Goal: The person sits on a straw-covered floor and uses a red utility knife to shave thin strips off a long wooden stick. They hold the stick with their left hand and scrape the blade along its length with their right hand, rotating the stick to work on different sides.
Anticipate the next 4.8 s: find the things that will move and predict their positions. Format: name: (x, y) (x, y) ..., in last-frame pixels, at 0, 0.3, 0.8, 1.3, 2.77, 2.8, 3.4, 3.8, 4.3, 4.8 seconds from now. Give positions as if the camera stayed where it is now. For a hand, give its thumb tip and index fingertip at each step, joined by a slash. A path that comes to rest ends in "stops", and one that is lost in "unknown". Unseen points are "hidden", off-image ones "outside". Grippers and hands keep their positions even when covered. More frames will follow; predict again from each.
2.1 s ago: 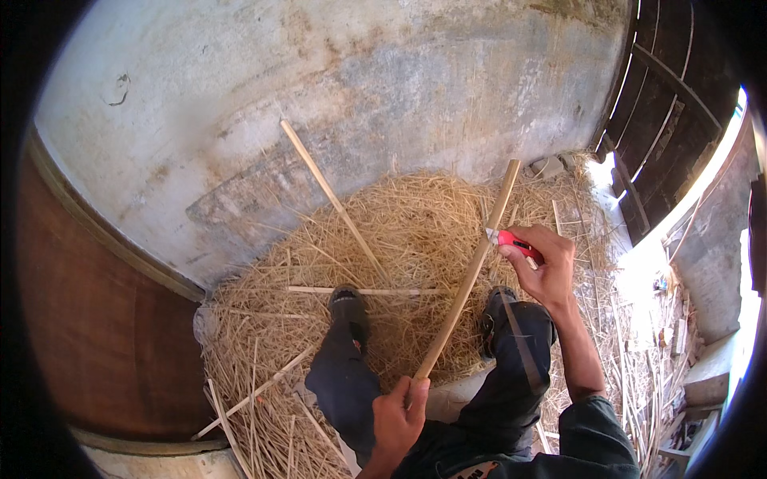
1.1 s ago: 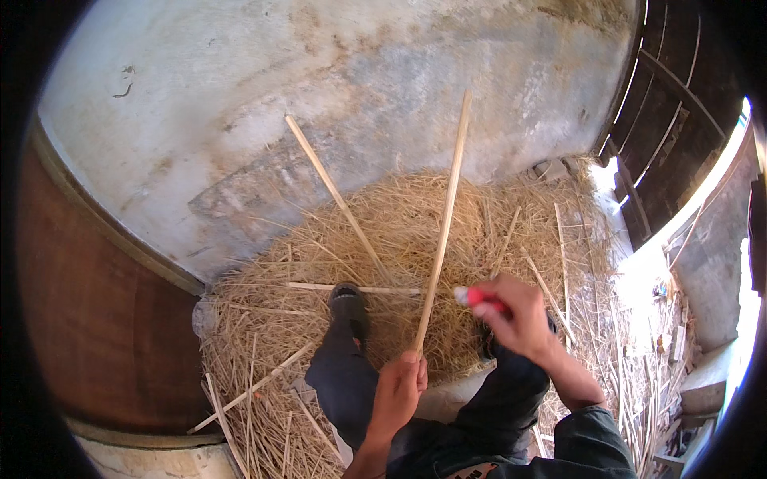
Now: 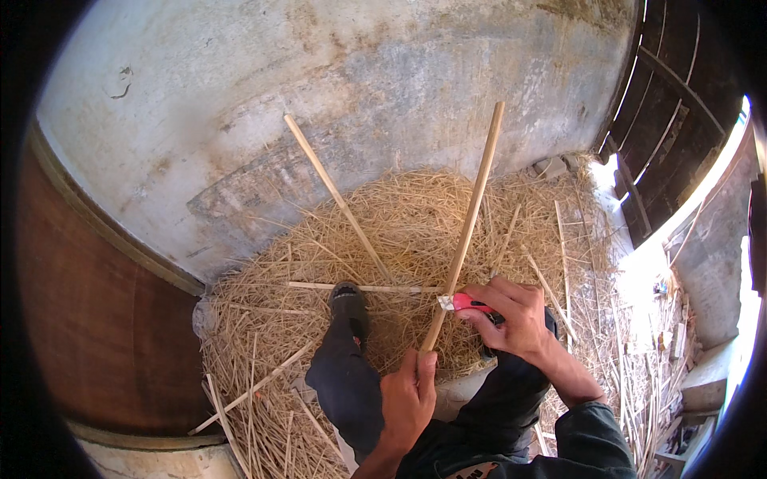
long flat wooden stick: (467, 235) (463, 251) (458, 278) (412, 284) (453, 253) (454, 263) (399, 293) (469, 272) (457, 225) (471, 219)
red utility knife: (469, 303) (482, 272) (506, 209) (521, 201) (472, 286) (480, 264) (516, 208) (493, 265) (478, 308) (451, 336)
left hand: (430, 352)/(426, 369) (429, 362)/(421, 379) (420, 380)/(416, 396) (395, 382)/(403, 405) (419, 373)/(419, 387) (419, 375)/(418, 389) (382, 379)/(399, 409) (420, 363)/(438, 399) (425, 357)/(433, 368) (438, 352)/(429, 356)
right hand: (460, 313)/(464, 293) (468, 283)/(473, 261) (497, 211)/(499, 200) (515, 205)/(521, 208) (466, 279)/(469, 264) (468, 272)/(470, 257) (506, 211)/(512, 203) (465, 277)/(459, 264) (460, 322)/(465, 296) (445, 349)/(449, 325)

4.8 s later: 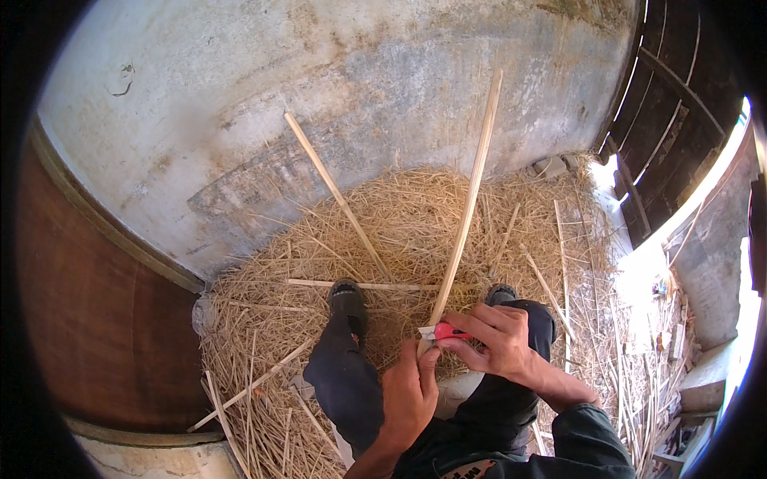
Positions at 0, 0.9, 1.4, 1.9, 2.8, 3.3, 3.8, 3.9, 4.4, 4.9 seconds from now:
long flat wooden stick: (469, 216) (466, 252) (459, 315) (433, 267) (469, 233) (476, 233) (456, 211) (456, 210) (460, 212) (464, 211)
red utility knife: (448, 332) (487, 262) (539, 158) (490, 252) (493, 252) (495, 258) (452, 324) (449, 328) (442, 333) (448, 326)
left hand: (435, 347)/(427, 352) (429, 369)/(423, 376) (420, 412)/(412, 403) (403, 369)/(424, 390) (433, 358)/(442, 362) (432, 354)/(438, 351) (435, 345)/(431, 334) (436, 344)/(432, 335) (428, 336)/(426, 343) (429, 334)/(427, 339)
right hand: (442, 344)/(446, 320) (468, 281)/(475, 260) (531, 158)/(535, 159) (484, 258)/(476, 258) (459, 271)/(451, 260) (466, 271)/(460, 261) (444, 337)/(446, 311) (443, 339)/(445, 313) (440, 346)/(442, 321) (444, 338)/(446, 311)

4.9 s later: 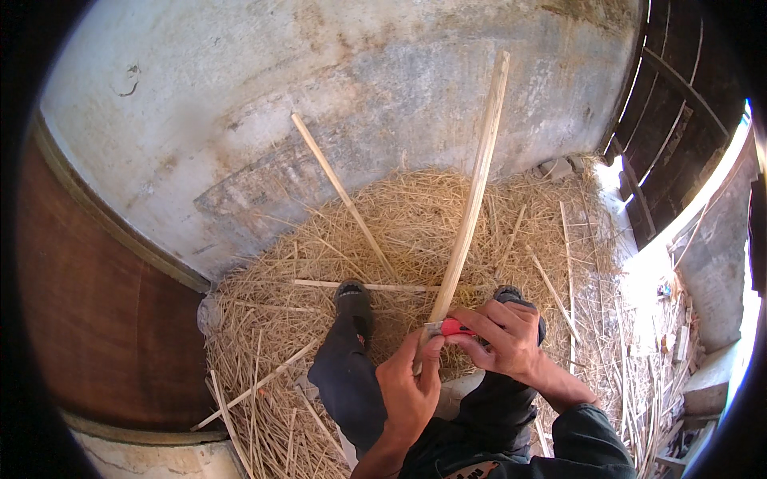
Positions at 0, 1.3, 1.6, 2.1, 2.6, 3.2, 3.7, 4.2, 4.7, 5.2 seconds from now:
long flat wooden stick: (472, 212) (476, 217) (483, 226) (479, 271) (453, 259) (479, 221) (475, 237) (470, 248) (467, 283) (431, 285)
red utility knife: (455, 327) (452, 335) (470, 316) (524, 215) (519, 222) (460, 331) (474, 304) (482, 282) (509, 221) (548, 234)
left hand: (437, 335)/(435, 339) (437, 340)/(435, 345) (439, 343)/(435, 338) (436, 374)/(433, 369) (417, 365)/(421, 352) (444, 344)/(441, 332) (440, 349)/(434, 337) (431, 357)/(427, 345) (427, 382)/(422, 371) (403, 382)/(417, 377)
right hand: (451, 339)/(454, 312) (446, 347)/(451, 322) (458, 323)/(463, 305) (516, 216)/(521, 203) (512, 226)/(516, 220) (451, 342)/(456, 320) (464, 314)/(470, 294) (470, 291)/(474, 276) (503, 218)/(506, 210) (534, 235)/(544, 234)

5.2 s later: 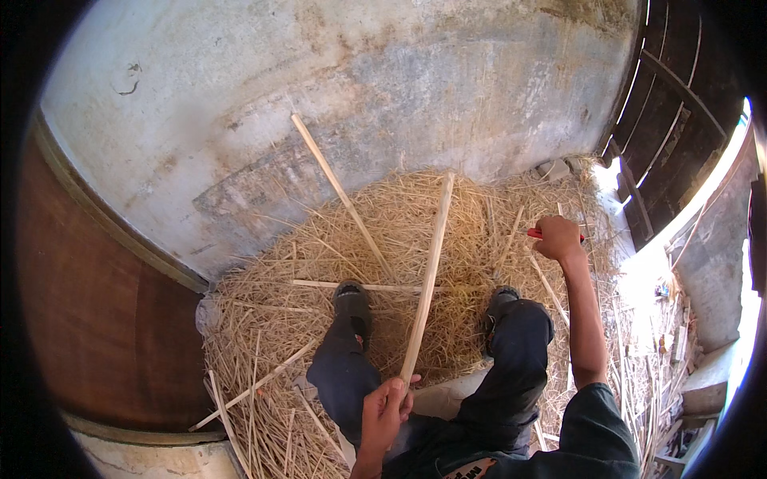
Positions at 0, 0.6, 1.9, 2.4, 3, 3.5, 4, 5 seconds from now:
long flat wooden stick: (429, 285) (466, 264) (467, 195) (454, 202) (453, 208) (456, 210) (459, 216) (462, 207)
red utility knife: (545, 235) (509, 268) (463, 311) (459, 312) (457, 314) (459, 314) (466, 304) (457, 318)
left hand: (402, 381)/(416, 376) (436, 358)/(455, 357) (442, 328)/(446, 330) (451, 324)/(450, 324) (442, 330)/(440, 329) (444, 332)/(442, 334) (446, 340)/(438, 348) (446, 330)/(440, 335)
right hand: (531, 236)/(542, 235) (482, 275)/(478, 261) (456, 327)/(455, 294) (456, 324)/(453, 295) (452, 327)/(450, 298) (454, 326)/(453, 296) (463, 310)/(464, 285) (453, 330)/(454, 306)

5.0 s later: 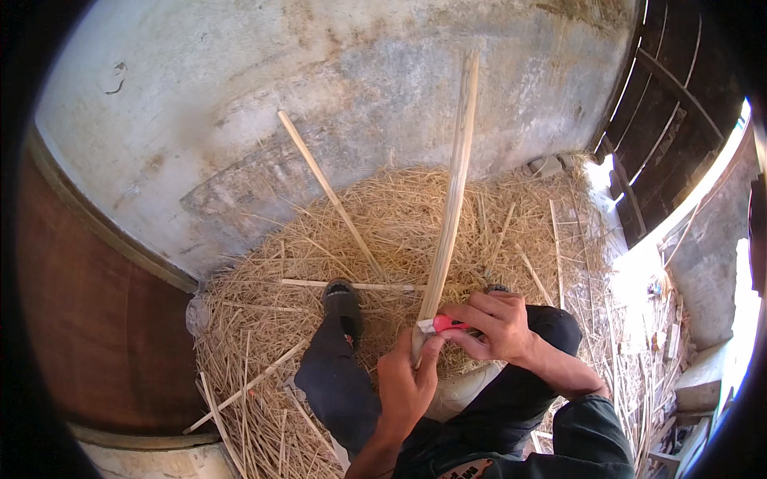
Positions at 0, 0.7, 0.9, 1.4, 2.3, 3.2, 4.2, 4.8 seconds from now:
long flat wooden stick: (453, 208) (455, 217) (453, 221) (478, 258) (479, 240) (464, 221) (466, 263) (470, 283)
red utility knife: (448, 323) (460, 303) (458, 305) (521, 230) (500, 259) (455, 308) (515, 248) (504, 258)
left hand: (437, 335)/(431, 339) (435, 339)/(429, 346) (433, 341)/(427, 350) (440, 367)/(433, 374) (442, 336)/(432, 336) (435, 325)/(425, 326) (427, 363)/(417, 365) (435, 339)/(454, 333)
right hand: (444, 336)/(445, 311) (450, 315)/(454, 294) (450, 315)/(454, 293) (501, 245)/(506, 232) (476, 269)/(471, 259) (448, 321)/(451, 298) (491, 252)/(485, 247) (480, 270)/(472, 265)

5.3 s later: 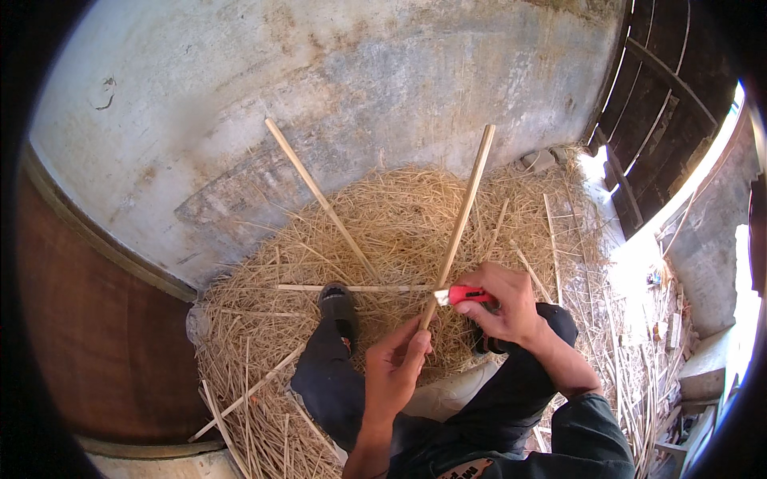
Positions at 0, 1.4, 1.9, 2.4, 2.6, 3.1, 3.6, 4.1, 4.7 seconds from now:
long flat wooden stick: (457, 237) (440, 300) (438, 250) (447, 267) (453, 293) (417, 283) (438, 254) (437, 252) (437, 263)
red utility knife: (464, 295) (536, 208) (441, 314) (469, 274) (504, 228) (479, 257) (441, 314) stops
left hand: (426, 332)/(428, 315) (409, 376)/(407, 363) (416, 342)/(413, 327) (419, 353)/(413, 338) (421, 375)/(416, 360) (393, 365)/(413, 360) (413, 345)/(419, 331) (416, 346)/(413, 332) (414, 355)/(412, 343)
right hand: (453, 309)/(457, 283) (524, 211)/(527, 202) (433, 326)/(437, 303) (454, 290)/(460, 272) (494, 230)/(498, 219) (473, 263)/(482, 256) (436, 328)/(439, 303) (431, 333)/(435, 307) (439, 319)/(443, 301)

